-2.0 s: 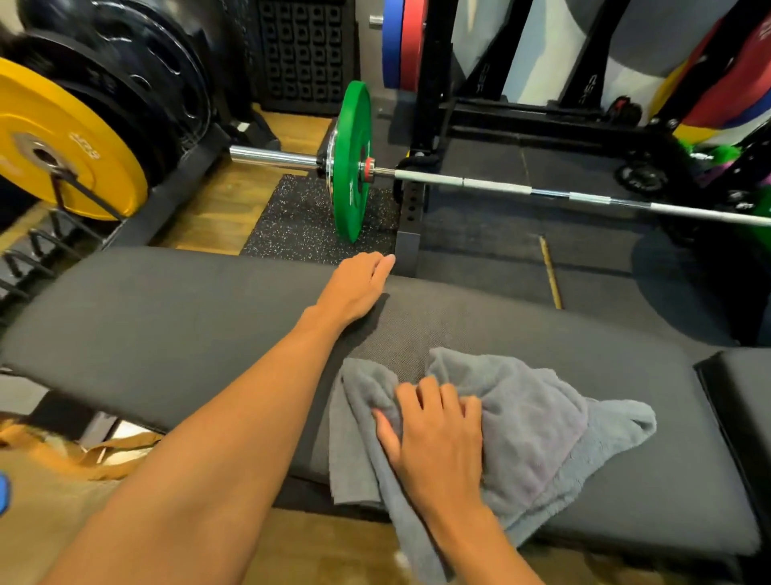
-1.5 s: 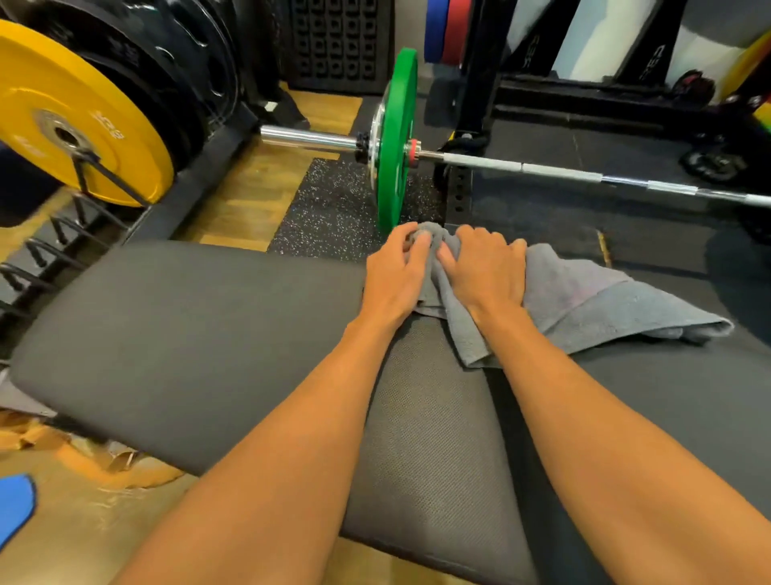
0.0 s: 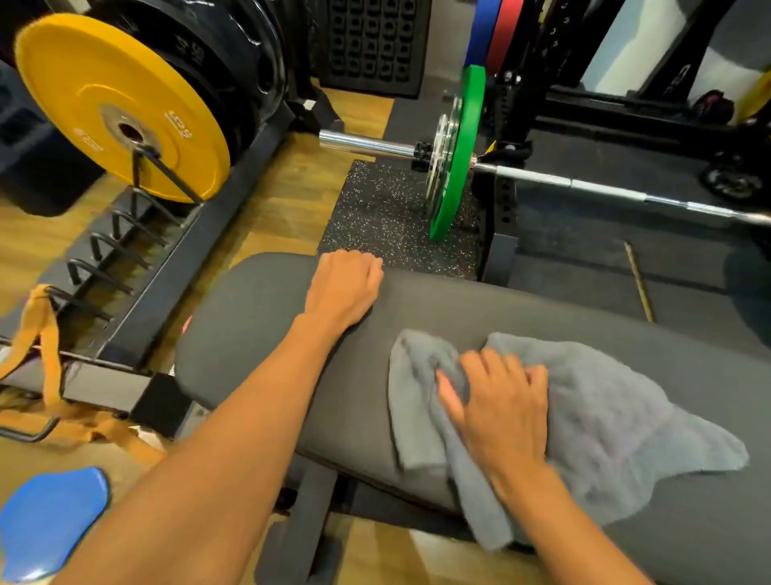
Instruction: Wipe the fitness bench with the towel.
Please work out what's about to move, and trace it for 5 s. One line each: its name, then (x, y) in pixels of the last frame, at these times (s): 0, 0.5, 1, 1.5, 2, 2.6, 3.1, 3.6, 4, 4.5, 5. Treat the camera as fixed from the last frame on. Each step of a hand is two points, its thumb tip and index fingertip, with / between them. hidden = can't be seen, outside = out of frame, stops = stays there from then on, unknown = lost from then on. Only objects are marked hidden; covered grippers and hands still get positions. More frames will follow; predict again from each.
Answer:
gray towel: (554, 428) (486, 367) (418, 277) (356, 408) (325, 269) (293, 343) (250, 247) (314, 197) (333, 138) (354, 290) (342, 163)
left hand: (371, 256)/(362, 284) (353, 244)/(346, 275) (285, 228)/(301, 239) (245, 242)/(260, 270) (201, 230)/(218, 237) (185, 267)/(177, 234) (156, 99)/(174, 85) outside outside (263, 258)/(253, 206) (58, 30)/outside
right hand: (450, 369)/(469, 378) (394, 328)/(416, 338) (323, 236)/(337, 243) (247, 394)/(271, 394) (216, 236)/(239, 240) (315, 263)/(315, 267) (282, 241)/(293, 252) outside outside (441, 241)/(436, 207) (530, 84)/(559, 65)

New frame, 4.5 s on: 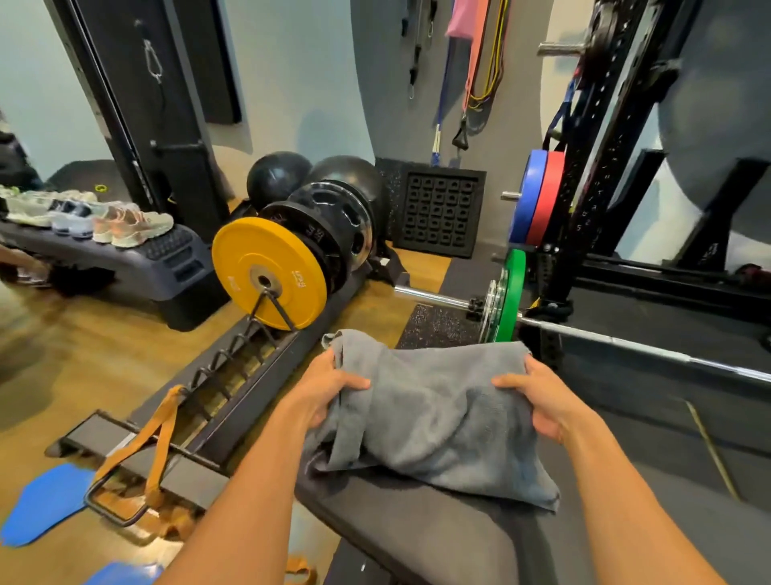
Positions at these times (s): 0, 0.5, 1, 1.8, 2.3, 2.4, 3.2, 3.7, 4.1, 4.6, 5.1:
gray towel: (428, 416) (431, 338) (426, 388) (412, 352) (384, 453) (386, 448) (379, 437) (527, 468) outside outside outside
left hand: (373, 388)/(368, 353) (318, 281)/(264, 249) (332, 340)/(315, 342) (413, 336)/(414, 310) (352, 423)/(377, 413) (379, 422)/(389, 409) (362, 405)/(365, 390) (522, 426)/(503, 423) outside outside (679, 567)/(654, 520)
right hand: (489, 387)/(485, 363) (540, 302)/(559, 290) (505, 342)/(508, 341) (453, 347)/(440, 280) (386, 424)/(389, 409) (383, 424)/(392, 403) (376, 404)/(386, 399) (525, 430)/(529, 433) outside outside (684, 570)/(703, 583)

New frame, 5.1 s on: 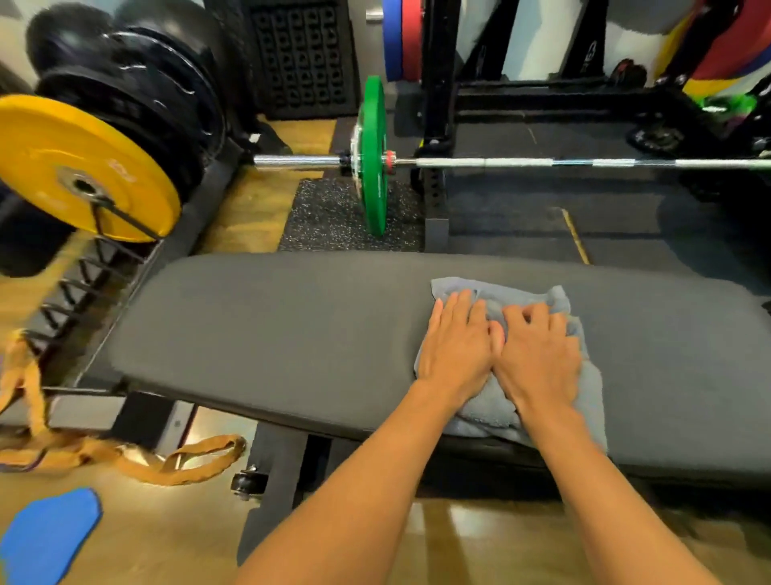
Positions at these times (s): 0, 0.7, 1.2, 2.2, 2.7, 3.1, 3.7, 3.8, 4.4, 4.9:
gray towel: (508, 362) (176, 328) (274, 375) (748, 398) (706, 314) outside outside outside outside outside
left hand: (489, 323)/(476, 295) (136, 302)/(144, 295) (251, 352)/(242, 336) (739, 366)/(700, 343) (705, 269)/(686, 286) outside outside outside outside outside
right hand: (498, 326)/(514, 331) (154, 302)/(166, 303) (262, 349)/(275, 344) (768, 356)/(755, 352) (721, 265)/(707, 283) outside outside outside outside outside

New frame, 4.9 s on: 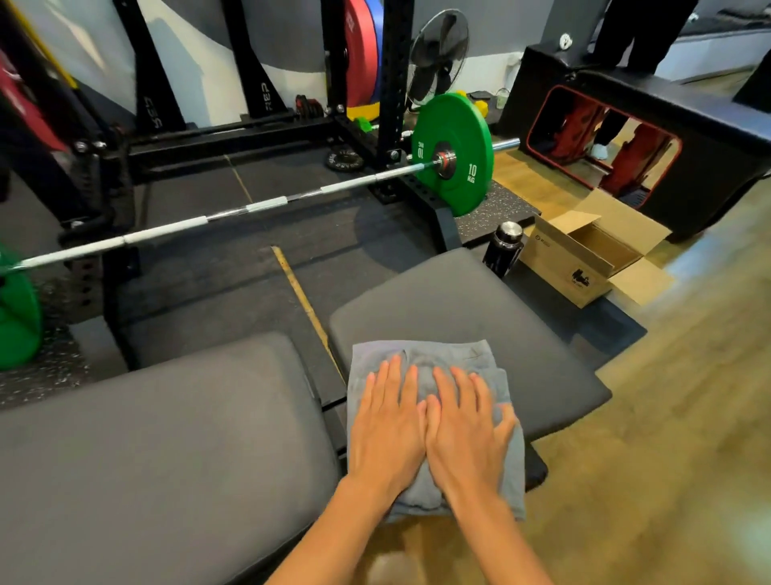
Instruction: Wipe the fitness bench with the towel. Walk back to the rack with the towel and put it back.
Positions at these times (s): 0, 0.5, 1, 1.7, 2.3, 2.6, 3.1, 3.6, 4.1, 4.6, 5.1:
gray towel: (434, 425) (382, 318) (420, 372) (447, 284) (493, 379) (423, 401) (377, 308) (414, 338) (423, 267) hidden hidden
left hand: (420, 408)/(408, 387) (358, 280)/(353, 279) (409, 355)/(388, 345) (433, 260)/(421, 260) (482, 358)/(463, 338) (404, 377)/(386, 362) (353, 273)/(344, 286) (407, 340)/(353, 342) (355, 233)/(336, 221) unknown
right hand: (431, 399)/(438, 379) (365, 281)/(367, 288) (419, 344)/(418, 331) (447, 254)/(440, 246) (496, 353)/(496, 333) (412, 369)/(416, 355) (366, 270)/(364, 281) (426, 312)/(463, 304) (451, 191)/(449, 218) unknown

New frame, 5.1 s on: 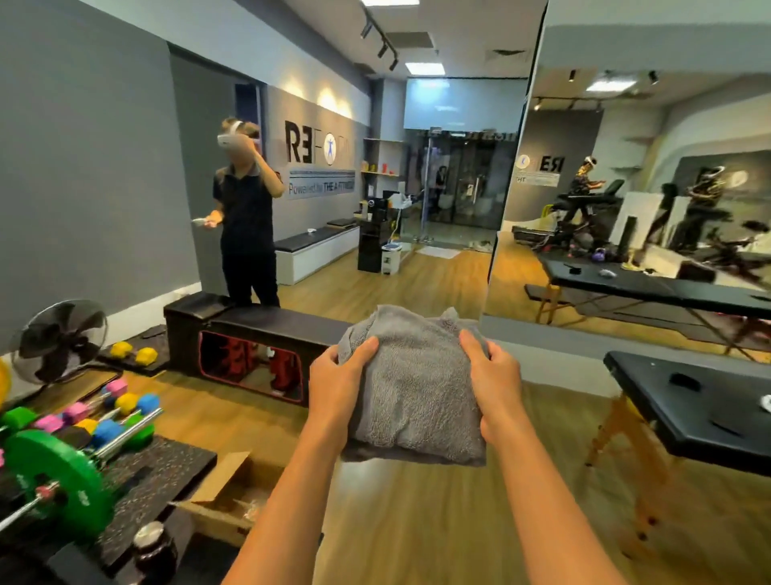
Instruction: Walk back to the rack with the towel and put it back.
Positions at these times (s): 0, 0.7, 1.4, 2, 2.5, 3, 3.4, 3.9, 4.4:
gray towel: (413, 386) (425, 235) (428, 210) (444, 201) (473, 205) (516, 211) (538, 221) (536, 240) (529, 277)
left hand: (377, 339)/(371, 346) (413, 217)/(410, 222) (420, 197)/(418, 201) (439, 192)/(438, 195) (470, 197)/(470, 199) (518, 204)/(519, 206) (543, 214)/(545, 218) (546, 237)/(546, 240) (538, 274)/(540, 278)
right hand: (458, 331)/(454, 355) (444, 215)/(443, 227) (438, 198)/(438, 201) (452, 195)/(452, 195) (481, 200)/(483, 201) (521, 206)/(523, 206) (540, 216)/(543, 217) (533, 235)/(531, 236) (526, 271)/(522, 274)

